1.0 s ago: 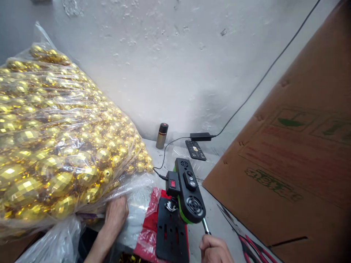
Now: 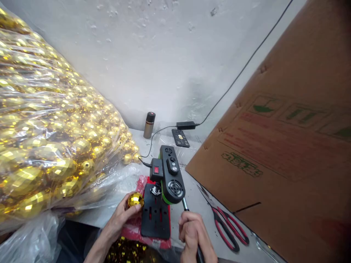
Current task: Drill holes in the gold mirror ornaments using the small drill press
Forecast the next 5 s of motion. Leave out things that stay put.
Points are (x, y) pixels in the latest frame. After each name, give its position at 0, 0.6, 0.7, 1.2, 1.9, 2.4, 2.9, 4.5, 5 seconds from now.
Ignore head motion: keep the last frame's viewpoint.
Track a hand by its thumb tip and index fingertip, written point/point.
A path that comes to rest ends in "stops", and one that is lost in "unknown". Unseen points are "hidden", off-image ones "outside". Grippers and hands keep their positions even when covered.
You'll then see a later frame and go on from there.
drill press lever with black grip: (191, 230) (193, 232) (193, 232) (201, 230) (196, 230) (189, 231) (188, 230) hidden hidden
gold mirror ball ornament: (135, 202) (150, 205) (151, 204) (158, 205) (161, 210) (161, 209) (160, 209) (126, 215) (126, 215)
left hand: (138, 203)/(138, 193) (149, 199)/(146, 198) (150, 200)/(146, 198) (160, 206)/(153, 198) (160, 216)/(158, 204) (160, 217)/(158, 204) (159, 216)/(158, 203) (136, 178)/(138, 179) (133, 153)/(131, 153)
right hand: (190, 221)/(177, 237) (189, 224)/(179, 241) (189, 224)/(180, 241) (196, 213)/(184, 226) (192, 220)/(180, 235) (190, 228)/(177, 241) (191, 230)/(177, 241) unknown

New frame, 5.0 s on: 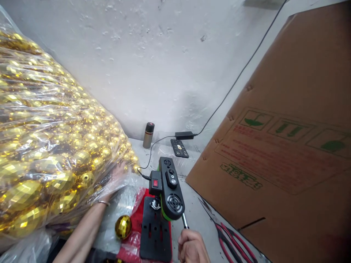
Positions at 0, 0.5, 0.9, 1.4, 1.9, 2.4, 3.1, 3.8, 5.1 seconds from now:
drill press lever with black grip: hidden hidden (193, 252) (202, 245) (199, 251) (190, 251) (189, 250) (188, 250) hidden
gold mirror ball ornament: hidden (134, 213) (142, 218) (151, 218) (156, 228) (156, 229) (157, 228) (157, 228) (146, 252)
left hand: (132, 164)/(130, 164) (138, 213)/(137, 199) (140, 213)/(143, 208) (153, 221)/(147, 208) (157, 236)/(158, 216) (159, 240)/(158, 219) (158, 240)/(158, 219) (158, 240)/(159, 217) (142, 240)/(142, 219)

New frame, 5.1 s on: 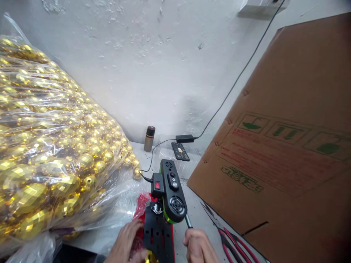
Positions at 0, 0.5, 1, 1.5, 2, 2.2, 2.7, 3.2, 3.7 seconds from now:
drill press lever with black grip: hidden hidden hidden (203, 248) (201, 252) (199, 255) (192, 254) stops
gold mirror ball ornament: hidden hidden (140, 203) (145, 222) (158, 230) (158, 232) stops

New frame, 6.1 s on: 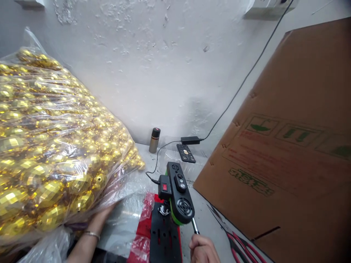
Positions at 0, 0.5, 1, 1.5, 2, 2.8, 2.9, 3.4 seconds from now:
drill press lever with black grip: hidden hidden (203, 256) (204, 257) (215, 250) (211, 255) (211, 257) (202, 255)
gold mirror ball ornament: hidden hidden (146, 218) (142, 236) (153, 220) (165, 234) stops

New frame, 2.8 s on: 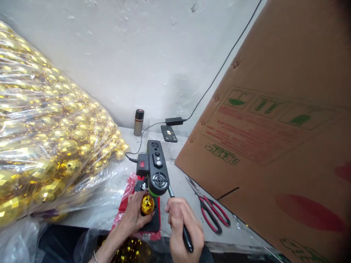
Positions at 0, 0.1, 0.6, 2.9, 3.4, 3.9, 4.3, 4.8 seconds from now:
gold mirror ball ornament: (147, 205) (147, 205) (148, 206) (143, 230) hidden hidden hidden hidden
gold mirror ball ornament: hidden hidden hidden hidden (106, 169) (122, 183) (133, 196) (145, 205)
left hand: (153, 209)/(149, 198) (152, 210)/(149, 199) (151, 212)/(149, 201) (107, 185)/(113, 177) (111, 169)/(109, 164) (126, 183)/(124, 177) (136, 192)/(131, 188) (148, 213)/(145, 195)
right hand: (173, 206)/(166, 217) (173, 206)/(166, 219) (173, 218)/(162, 231) unknown

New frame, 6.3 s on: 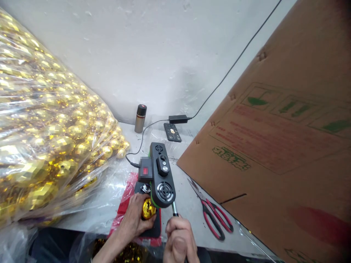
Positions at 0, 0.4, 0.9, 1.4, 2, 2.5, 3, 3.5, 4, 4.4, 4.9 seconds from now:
drill press lever with black grip: (178, 231) (178, 230) (178, 235) (177, 233) (185, 233) (184, 232) (182, 232) (182, 236) (191, 236) (189, 238) (186, 239)
gold mirror ball ornament: hidden hidden hidden hidden hidden (89, 177) (101, 178) (122, 197) (134, 199) (144, 208) (146, 207)
left hand: (150, 215)/(150, 202) (150, 215)/(150, 202) (151, 212)/(149, 203) (150, 210)/(148, 201) (150, 215)/(149, 199) (91, 176)/(94, 173) (106, 178)/(105, 171) (118, 200)/(124, 188) (135, 197)/(133, 189) (146, 213)/(145, 197) (149, 213)/(149, 197)
right hand: (181, 234)/(166, 245) (179, 235)/(165, 243) (178, 235)/(164, 242) (177, 235)/(163, 239) (180, 223)/(170, 235) unknown

